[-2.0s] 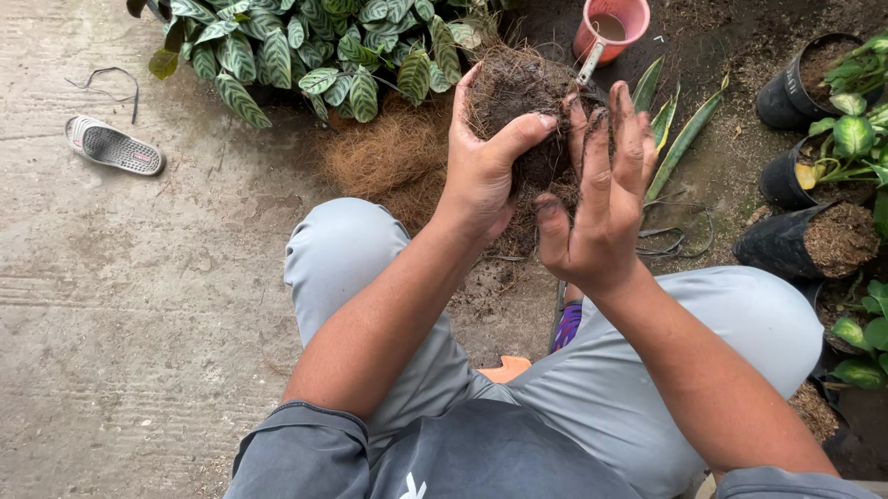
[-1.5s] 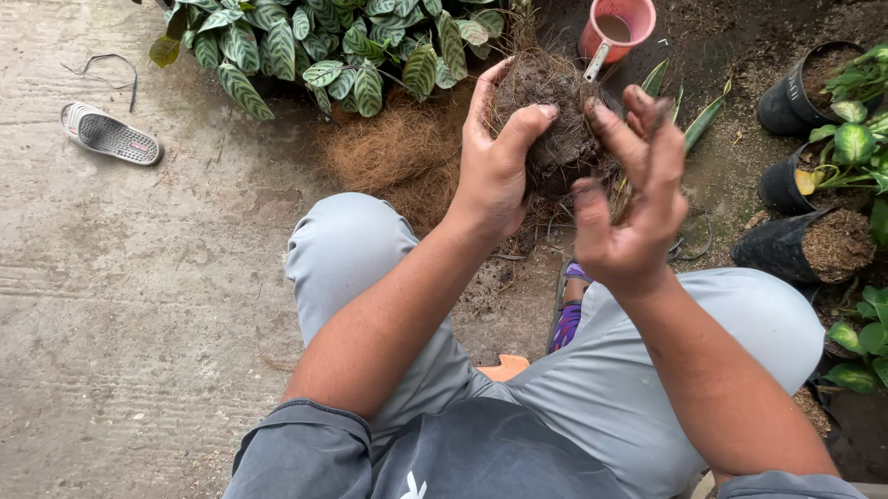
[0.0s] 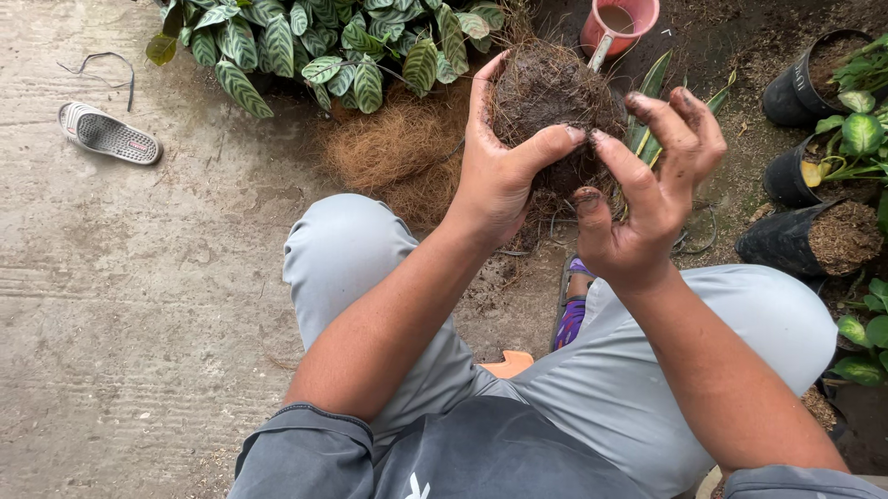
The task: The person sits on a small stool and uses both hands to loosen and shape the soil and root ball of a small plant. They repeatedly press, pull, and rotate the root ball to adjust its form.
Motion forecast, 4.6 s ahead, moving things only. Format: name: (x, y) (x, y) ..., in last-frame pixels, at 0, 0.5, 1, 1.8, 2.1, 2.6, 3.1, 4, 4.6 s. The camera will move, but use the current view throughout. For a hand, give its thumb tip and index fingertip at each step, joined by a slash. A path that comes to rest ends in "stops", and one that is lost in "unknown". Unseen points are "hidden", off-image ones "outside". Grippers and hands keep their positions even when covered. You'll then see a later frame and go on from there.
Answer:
small plant with soil root ball: (555, 114) (554, 109) (575, 119) (570, 128) (579, 123) (581, 127) (568, 130) (551, 132) (550, 127)
left hand: (569, 135)/(527, 50) (564, 138)/(521, 41) (577, 159)/(535, 39) (557, 129)/(554, 71) (566, 174)/(547, 73) (555, 170)/(555, 82) (549, 178)/(530, 81) (554, 181)/(521, 78) (547, 171)/(520, 70)
right hand: (581, 191)/(594, 140) (583, 215)/(593, 149) (607, 208)/(630, 155) (579, 199)/(617, 134) (614, 159)/(636, 115) (602, 169)/(615, 151) (577, 229)/(593, 152) (561, 228)/(584, 179) (563, 229)/(583, 174)

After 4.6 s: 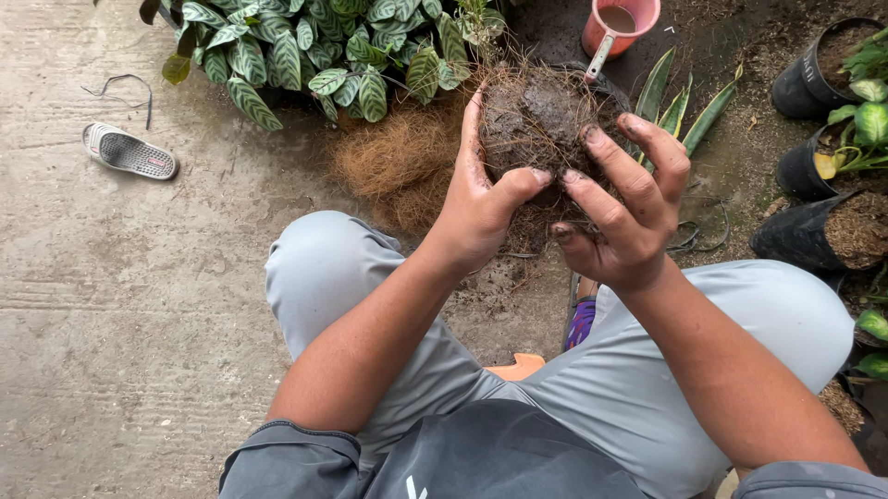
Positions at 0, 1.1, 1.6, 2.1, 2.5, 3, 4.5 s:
small plant with soil root ball: (538, 130) (531, 125) (529, 127) (523, 132) (543, 137) (534, 148) (554, 173)
left hand: (537, 174)/(508, 76) (524, 163)/(492, 65) (524, 157)/(493, 72) (517, 146)/(489, 75) (540, 167)/(510, 81) (518, 158)/(501, 81) (533, 168)/(537, 110)
right hand: (554, 231)/(572, 175) (548, 219)/(560, 154) (549, 202)/(566, 139) (528, 209)/(546, 142) (549, 216)/(560, 137) (551, 206)/(558, 143) (566, 256)/(607, 128)

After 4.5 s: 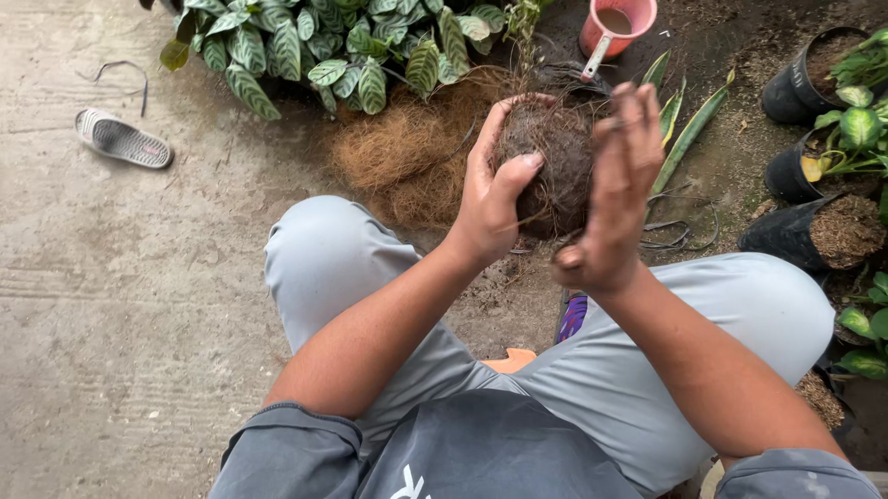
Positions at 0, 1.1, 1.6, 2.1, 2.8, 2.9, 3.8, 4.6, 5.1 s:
small plant with soil root ball: (549, 166) (553, 188) (555, 191) (556, 197) (542, 200) (545, 199) (553, 169) (554, 153) (553, 156)
left hand: (529, 161)/(534, 104) (519, 137)/(555, 146) (523, 135)/(567, 141) (539, 147)/(566, 143) (459, 129)/(548, 146) (454, 126)/(540, 145) (500, 128)/(541, 115) (568, 181)/(542, 99) (544, 181)/(523, 98)
right hand: (559, 248)/(603, 122) (532, 246)/(549, 171) (539, 257)/(556, 174) (543, 277)/(554, 185) (533, 287)/(534, 197) (532, 276)/(536, 194) (562, 246)/(555, 154) (598, 221)/(597, 109) (562, 239)/(567, 141)

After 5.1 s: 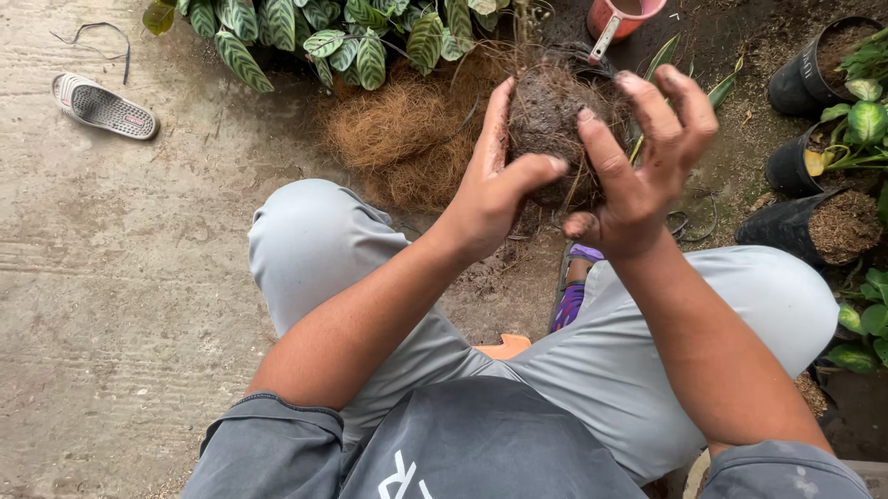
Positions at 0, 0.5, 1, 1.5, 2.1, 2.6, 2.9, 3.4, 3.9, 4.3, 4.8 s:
small plant with soil root ball: (562, 136) (563, 131) (552, 124) (547, 124) (551, 128) (539, 123) (529, 122) (535, 123) (554, 147) (548, 160) (555, 157)
left hand: (552, 163)/(532, 73) (554, 136)/(540, 71) (541, 132)/(536, 65) (529, 136)/(510, 61) (541, 135)/(523, 62) (524, 122)/(516, 62) (513, 120)/(509, 55) (509, 109)/(511, 61) (541, 127)/(539, 83) (520, 100)/(557, 103) (528, 103)/(564, 114)
right hand: (569, 225)/(578, 119) (555, 212)/(573, 112) (597, 204)/(589, 115) (530, 199)/(557, 121) (601, 160)/(567, 145) (567, 186)/(544, 113) (605, 184)/(555, 109) (552, 195)/(542, 113) (558, 204)/(577, 110) (533, 236)/(555, 132) (542, 233)/(557, 127)

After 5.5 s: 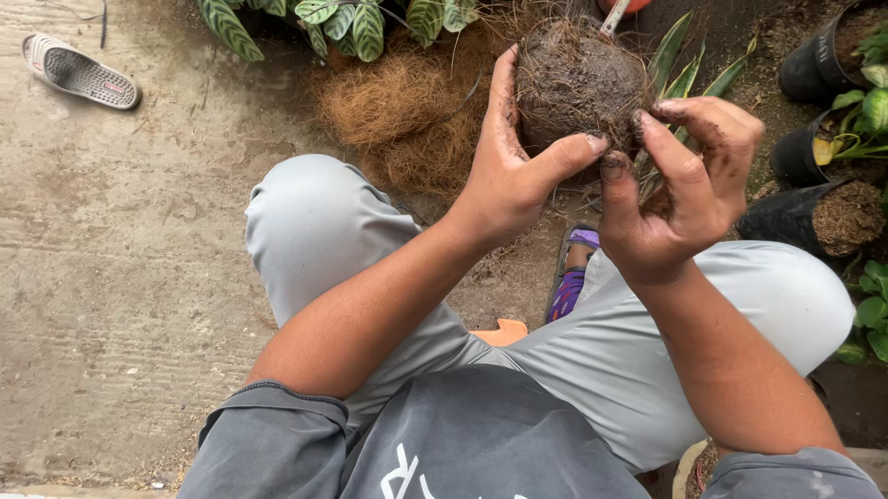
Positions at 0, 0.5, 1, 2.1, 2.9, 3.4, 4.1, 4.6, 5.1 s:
small plant with soil root ball: (579, 89) (571, 82) (566, 92) (573, 108) (583, 120) (569, 125) (552, 141) (558, 169) (570, 166)
left hand: (593, 146)/(552, 51) (583, 133)/(537, 45) (583, 134)/(535, 47) (580, 143)/(551, 59) (556, 151)/(551, 65) (551, 146)/(535, 70) (515, 119)/(531, 76) (521, 116)/(556, 113) (528, 97)/(571, 95)
right hand: (609, 158)/(635, 128) (614, 135)/(634, 126) (610, 138)/(640, 115) (616, 143)/(681, 49) (615, 154)/(663, 70) (588, 155)/(636, 77) (563, 151)/(605, 93) (558, 243)/(566, 137) (570, 281)/(603, 147)

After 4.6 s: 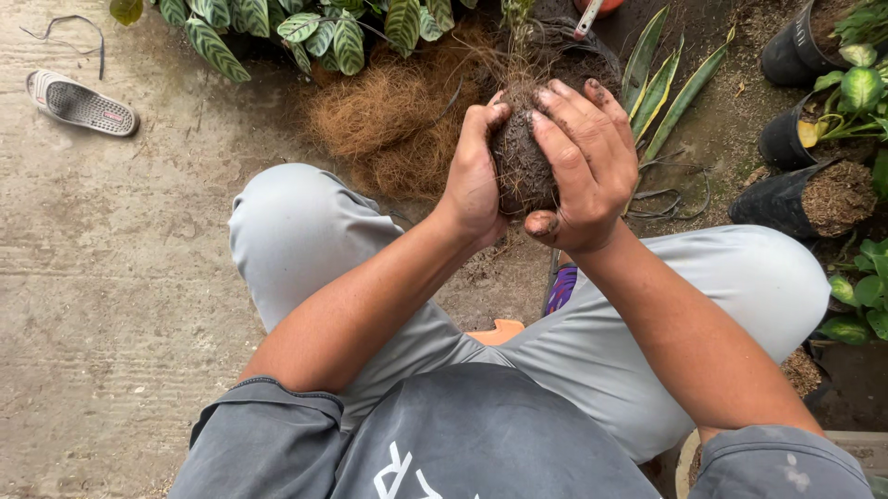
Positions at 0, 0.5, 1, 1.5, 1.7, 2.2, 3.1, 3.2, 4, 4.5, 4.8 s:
small plant with soil root ball: (533, 152) (542, 148) (539, 168) (551, 164) (554, 172) (569, 164) (583, 133) (584, 138) (567, 145) (559, 154) (557, 158)
left hand: (497, 105)/(531, 100) (502, 86)/(543, 82) (512, 116)/(547, 105) (518, 97)/(557, 103) (524, 102)/(569, 113) (517, 79)/(588, 97) (539, 91)/(583, 89) (568, 131)/(554, 76) (575, 158)/(544, 71) (542, 124)/(530, 80) (522, 117)/(528, 87)
right hand: (530, 219)/(536, 119) (544, 254)/(569, 126) (536, 262)/(546, 151) (545, 251)/(577, 148) (549, 255)/(561, 156) (568, 271)/(580, 158) (609, 171)/(656, 97) (609, 177)/(682, 104) (614, 174)/(692, 78) (593, 162)/(654, 62) (619, 158)/(610, 50)

